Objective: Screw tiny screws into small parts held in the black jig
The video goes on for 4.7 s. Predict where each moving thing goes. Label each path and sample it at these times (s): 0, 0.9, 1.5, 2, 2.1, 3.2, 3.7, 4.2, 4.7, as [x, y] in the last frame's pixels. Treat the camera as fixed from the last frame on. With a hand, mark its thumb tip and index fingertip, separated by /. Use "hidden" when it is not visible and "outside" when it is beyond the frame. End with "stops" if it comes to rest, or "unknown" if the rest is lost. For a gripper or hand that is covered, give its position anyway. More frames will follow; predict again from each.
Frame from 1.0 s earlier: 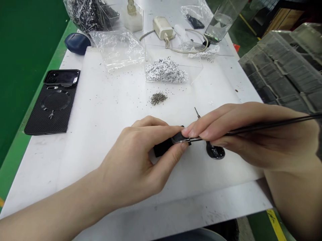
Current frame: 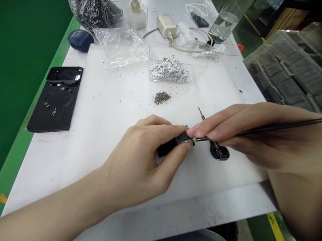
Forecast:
black tweezers: [261, 129] [256, 126] [259, 126] [258, 131] [258, 131] [255, 127] [253, 128] stops
left hand: [188, 145]/[197, 145] [189, 145]/[193, 150] [190, 147]/[194, 149] [191, 145]/[195, 140] [191, 144]/[195, 141] [187, 148]/[196, 145] [187, 148]/[200, 144] [188, 145]/[201, 146] [189, 146]/[198, 146]
right hand: [212, 143]/[209, 144] [213, 146]/[210, 139] [211, 145]/[207, 139] [213, 145]/[205, 144] [212, 145]/[205, 144] [214, 146]/[208, 138] [213, 145]/[208, 139] [213, 142]/[206, 137] [214, 144]/[208, 137]

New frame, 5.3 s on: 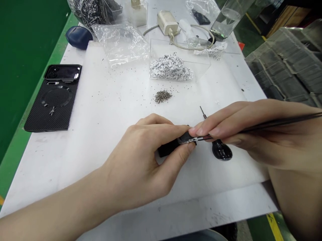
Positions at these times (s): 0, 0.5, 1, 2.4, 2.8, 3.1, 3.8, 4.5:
black tweezers: [262, 126] [261, 127] [260, 126] [266, 127] [267, 122] [267, 120] hidden [265, 122]
right hand: [215, 143]/[211, 137] [215, 144]/[213, 135] [215, 145]/[213, 137] [218, 143]/[211, 141] [215, 143]/[217, 139] [215, 143]/[215, 136] unknown

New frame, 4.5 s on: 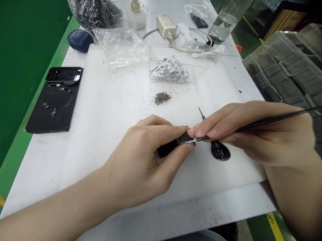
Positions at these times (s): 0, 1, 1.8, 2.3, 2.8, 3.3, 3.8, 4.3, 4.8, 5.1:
black tweezers: [259, 123] [270, 137] [268, 54] [268, 33] [248, 48] [216, 91] [213, 96] [245, 86] [295, 112] [296, 120]
left hand: [190, 146]/[196, 147] [190, 147]/[191, 156] [191, 147]/[197, 144] [189, 143]/[193, 133] [184, 147]/[195, 133] [187, 144]/[196, 137] [187, 145]/[195, 147] [188, 145]/[197, 143] [189, 145]/[200, 141] [189, 145]/[199, 141]
right hand: [213, 143]/[210, 138] [209, 142]/[205, 142] unknown

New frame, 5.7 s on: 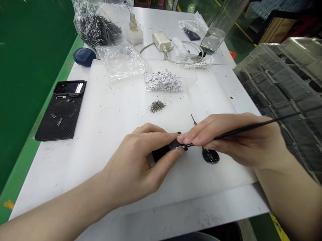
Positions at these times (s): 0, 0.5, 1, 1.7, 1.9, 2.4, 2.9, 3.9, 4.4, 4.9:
black tweezers: [249, 127] [244, 125] [265, 122] [210, 139] [221, 141] stops
black bulb-handled screwdriver: [207, 149] [207, 149] [207, 149] [207, 149] [214, 148] [222, 136] [231, 136] [206, 140] [209, 143] [209, 143]
tiny white plastic part: [181, 147] [181, 147] [181, 147] [181, 147] [181, 147] [181, 147] [181, 147] [191, 155] [177, 54] hidden
left hand: [180, 151]/[190, 147] [179, 152]/[186, 148] [180, 150]/[189, 145] [185, 152]/[188, 143] [186, 153]/[190, 145] [183, 154]/[193, 153] [181, 154]/[192, 152] [178, 153]/[202, 163] [182, 52]/[176, 34] [194, 154]/[193, 130]
right hand: [202, 148]/[191, 146] [201, 147]/[192, 144] [213, 140]/[212, 135] [196, 140]/[194, 130] [201, 139]/[196, 138] [216, 126]/[223, 126] [230, 126]/[241, 121] [204, 133]/[195, 132] [215, 113]/[215, 113] [246, 79]/[240, 81]

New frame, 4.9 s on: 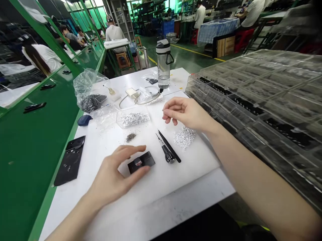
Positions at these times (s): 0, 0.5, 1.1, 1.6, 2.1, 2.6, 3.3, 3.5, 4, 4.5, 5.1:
black tweezers: [170, 147] [170, 147] [170, 147] [170, 147] [173, 150] [146, 100] [148, 132] [149, 133] [148, 134] stops
tiny white plastic part: [163, 110] [147, 142] [143, 153] [140, 162] stops
left hand: [147, 165]/[146, 149] [141, 163]/[143, 150] [142, 164]/[145, 159] [141, 166]/[147, 158] [143, 169]/[150, 162] [143, 170]/[151, 163] [143, 172]/[150, 165] stops
right hand: [163, 114]/[164, 113] [147, 145]/[138, 147] [140, 161]/[131, 167] [142, 149]/[139, 148] [164, 140]/[157, 130] [148, 114]/[138, 111] [135, 142]/[133, 140] stops

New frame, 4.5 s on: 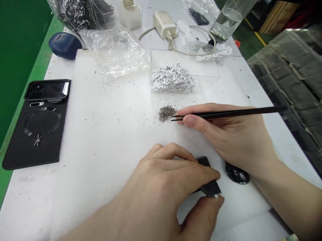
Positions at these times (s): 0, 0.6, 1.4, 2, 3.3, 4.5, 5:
left hand: [214, 195]/[226, 183] [214, 197]/[227, 184] [215, 200]/[226, 190] [216, 201]/[227, 190] [216, 200]/[228, 191] [219, 200]/[227, 191] [214, 197]/[226, 188]

